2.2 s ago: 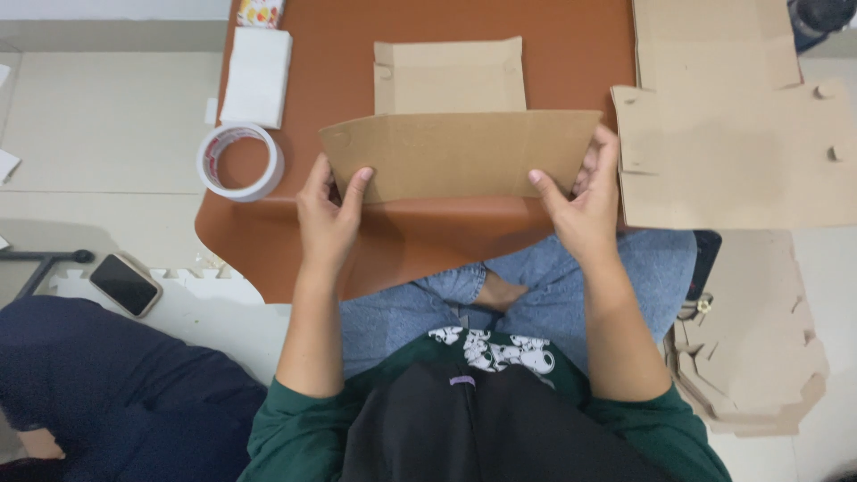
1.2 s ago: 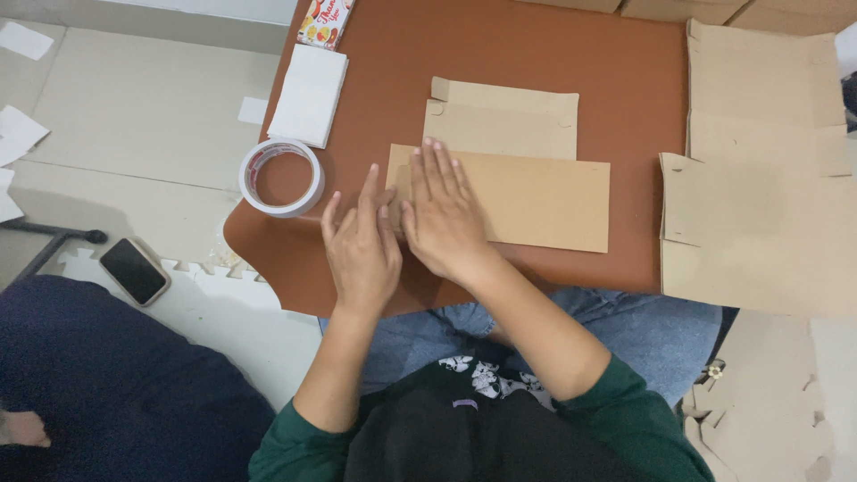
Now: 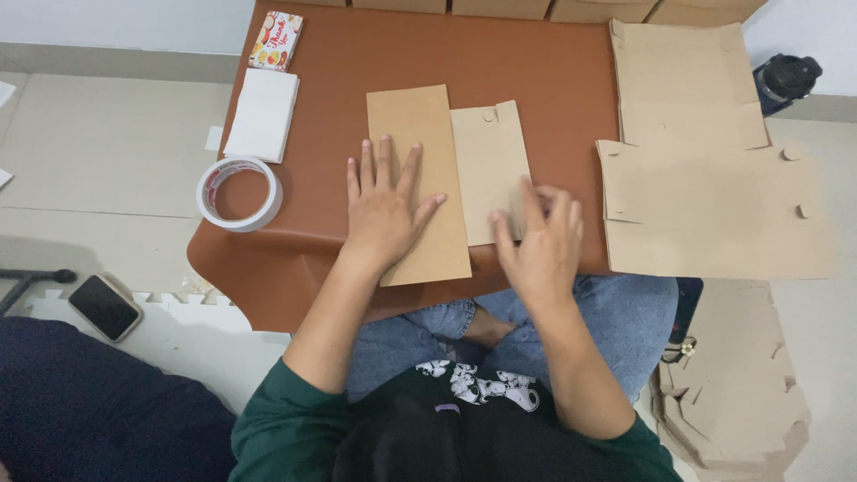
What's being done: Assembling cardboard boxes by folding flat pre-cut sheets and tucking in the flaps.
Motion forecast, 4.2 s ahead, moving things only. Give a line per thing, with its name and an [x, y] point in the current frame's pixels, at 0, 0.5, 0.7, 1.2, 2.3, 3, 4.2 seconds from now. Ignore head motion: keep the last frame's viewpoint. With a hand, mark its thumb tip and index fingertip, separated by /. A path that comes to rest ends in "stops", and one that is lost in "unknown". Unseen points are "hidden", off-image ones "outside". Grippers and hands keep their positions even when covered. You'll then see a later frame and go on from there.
brown cardboard box blank: [439, 182] [441, 183] [438, 180] [442, 180] [439, 184] [459, 171] [432, 174]
left hand: [444, 196]/[418, 148] [450, 199]/[465, 162] [453, 198]/[464, 159] [455, 196]/[455, 151] [449, 208]/[463, 211] [469, 225]/[466, 207] [339, 216]/[360, 173]
right hand: [494, 218]/[523, 183] [485, 223]/[489, 197] [478, 219]/[494, 175] [467, 131]/[483, 97] [518, 223]/[522, 197] [524, 214]/[512, 192] [526, 192]/[549, 171]

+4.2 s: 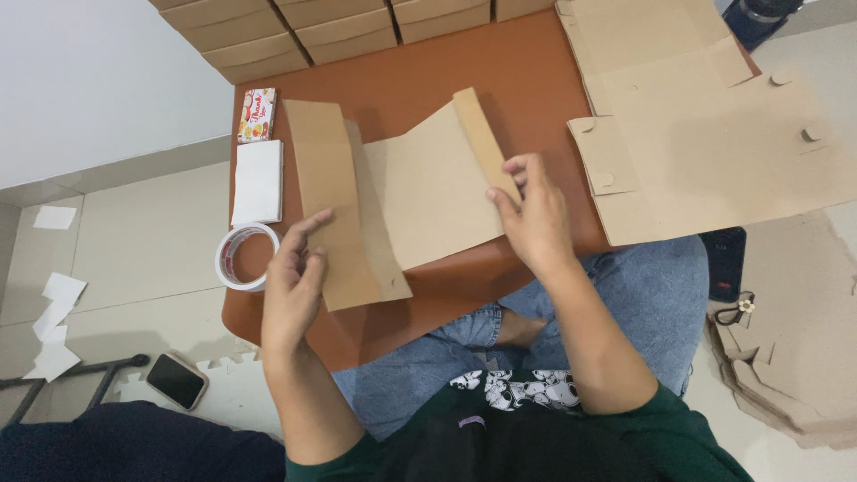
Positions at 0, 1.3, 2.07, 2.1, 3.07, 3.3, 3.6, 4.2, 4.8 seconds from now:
brown cardboard box blank: [395, 201] [421, 196] [427, 205] [426, 206] [414, 159] [433, 165] [425, 167] stops
left hand: [316, 259]/[327, 216] [419, 232]/[402, 187] [405, 222]/[403, 182] [400, 219]/[401, 181] [427, 246]/[430, 249] [456, 267]/[452, 259] [475, 270]/[472, 240] [396, 281]/[382, 272] [417, 276]/[390, 244]
right hand: [492, 196]/[509, 171] [431, 147]/[445, 105] [468, 259]/[454, 208] [469, 256]/[454, 209] [500, 219]/[492, 183] [552, 243]/[526, 230] [543, 250]/[522, 222] [472, 259]/[470, 218] [480, 247]/[490, 219]

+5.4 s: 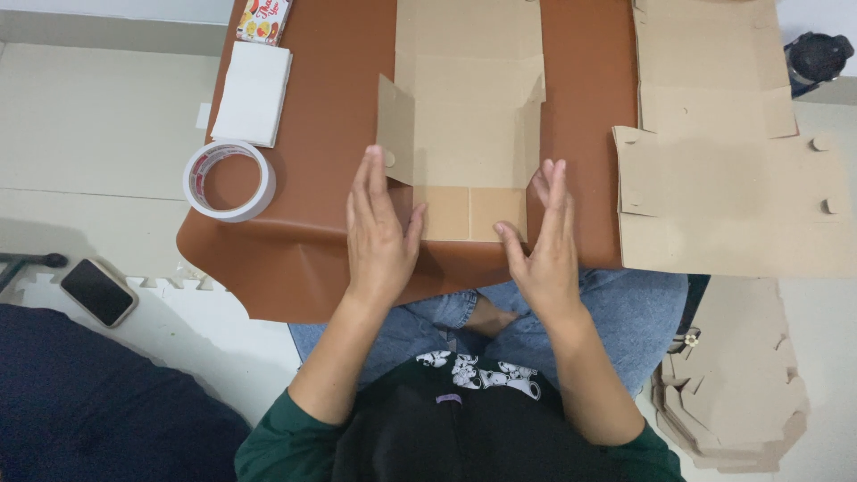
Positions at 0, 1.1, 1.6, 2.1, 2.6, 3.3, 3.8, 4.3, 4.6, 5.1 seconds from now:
brown cardboard box blank: [469, 118] [465, 95] [466, 88] [459, 87] [463, 91] [465, 126] [464, 109] [463, 128] [461, 122] [464, 103]
left hand: [422, 207]/[378, 152] [442, 140]/[437, 97] [441, 96]/[395, 53] [450, 96]/[420, 56] [451, 78]/[431, 42] [432, 90]/[396, 46] [453, 58]/[420, 16] [453, 28]/outside [446, 22]/outside [407, 29]/[354, 19]
right hand: [499, 222]/[559, 163] [517, 149]/[499, 116] [505, 108]/[537, 70] [496, 110]/[504, 68] [488, 71]/[501, 54] [500, 98]/[507, 84] [483, 66]/[493, 29] [465, 27]/outside [469, 2]/outside [555, 188]/[588, 131]

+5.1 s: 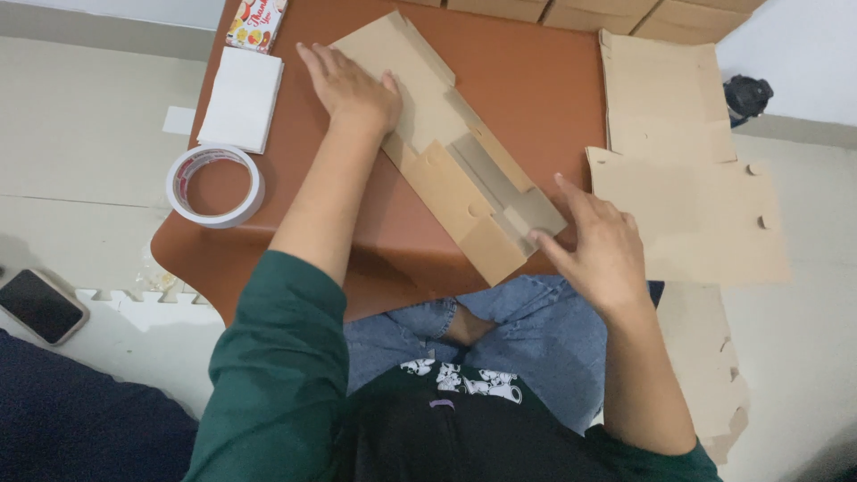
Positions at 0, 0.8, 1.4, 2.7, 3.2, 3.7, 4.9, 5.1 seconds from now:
brown cardboard box blank: [445, 147] [427, 182] [434, 177] [435, 169] [430, 175] [432, 180] [477, 170] [482, 171]
left hand: [386, 71]/[332, 58] [489, 227]/[499, 174] [503, 262]/[508, 258] [521, 251]/[514, 262] [516, 249]/[515, 253] [497, 265]/[516, 272] [414, 269]/[418, 268] [440, 256]/[437, 254]
right hand: [535, 235]/[564, 182] [579, 233]/[580, 207] [553, 241]/[555, 242] [547, 230]/[536, 238] [525, 235]/[528, 244] [542, 189]/[521, 185] [515, 233]/[505, 232] [486, 249]/[483, 249]

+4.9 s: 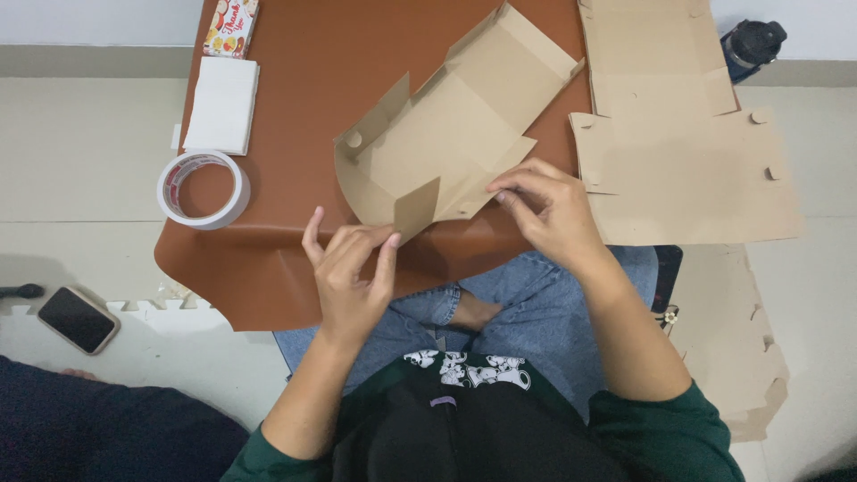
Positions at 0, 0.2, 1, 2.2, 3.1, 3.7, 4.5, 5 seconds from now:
brown cardboard box blank: [453, 131] [457, 132] [458, 134] [455, 122] [436, 116] [440, 128] [432, 137] [433, 138]
left hand: [396, 235]/[399, 234] [422, 221]/[418, 219] [435, 203]/[425, 212] [429, 219]/[419, 214] [415, 201]/[405, 164] [430, 185]/[430, 194] [426, 208]/[431, 216] [427, 198]/[425, 213]
right hand: [498, 195]/[488, 193] [467, 211]/[464, 212] [450, 221]/[459, 235] [444, 194]/[428, 184] [513, 166]/[502, 149] [465, 168]/[471, 163] [447, 185]/[453, 186] [444, 180]/[451, 188]

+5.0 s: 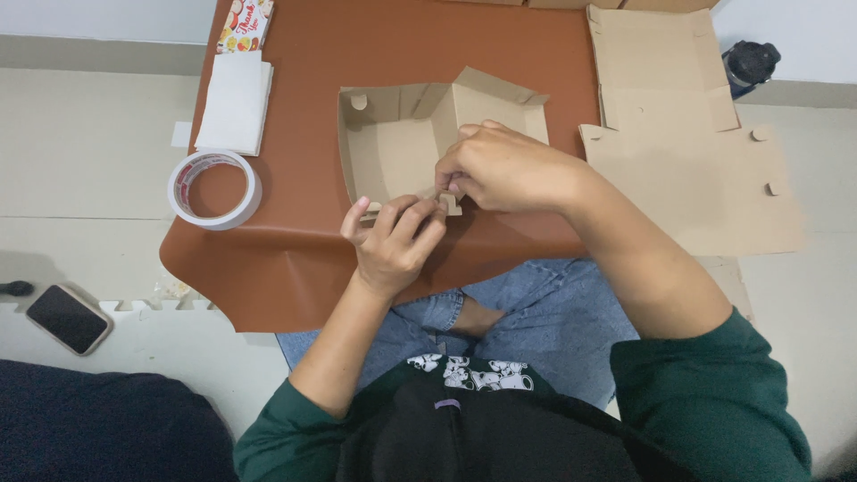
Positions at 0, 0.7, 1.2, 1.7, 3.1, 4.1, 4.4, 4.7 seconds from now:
brown cardboard box blank: [445, 145] [443, 144] [456, 146] [441, 152] [472, 160] stops
left hand: [438, 204]/[434, 219] [448, 210]/[438, 190] [449, 205]/[443, 195] [411, 202]/[428, 192] [472, 213]/[465, 209] stops
right hand: [454, 186]/[460, 194] [458, 182]/[447, 193] [460, 180]/[455, 183] [505, 176]/[499, 178] [485, 237]/[485, 226] [489, 228]/[492, 247] stops

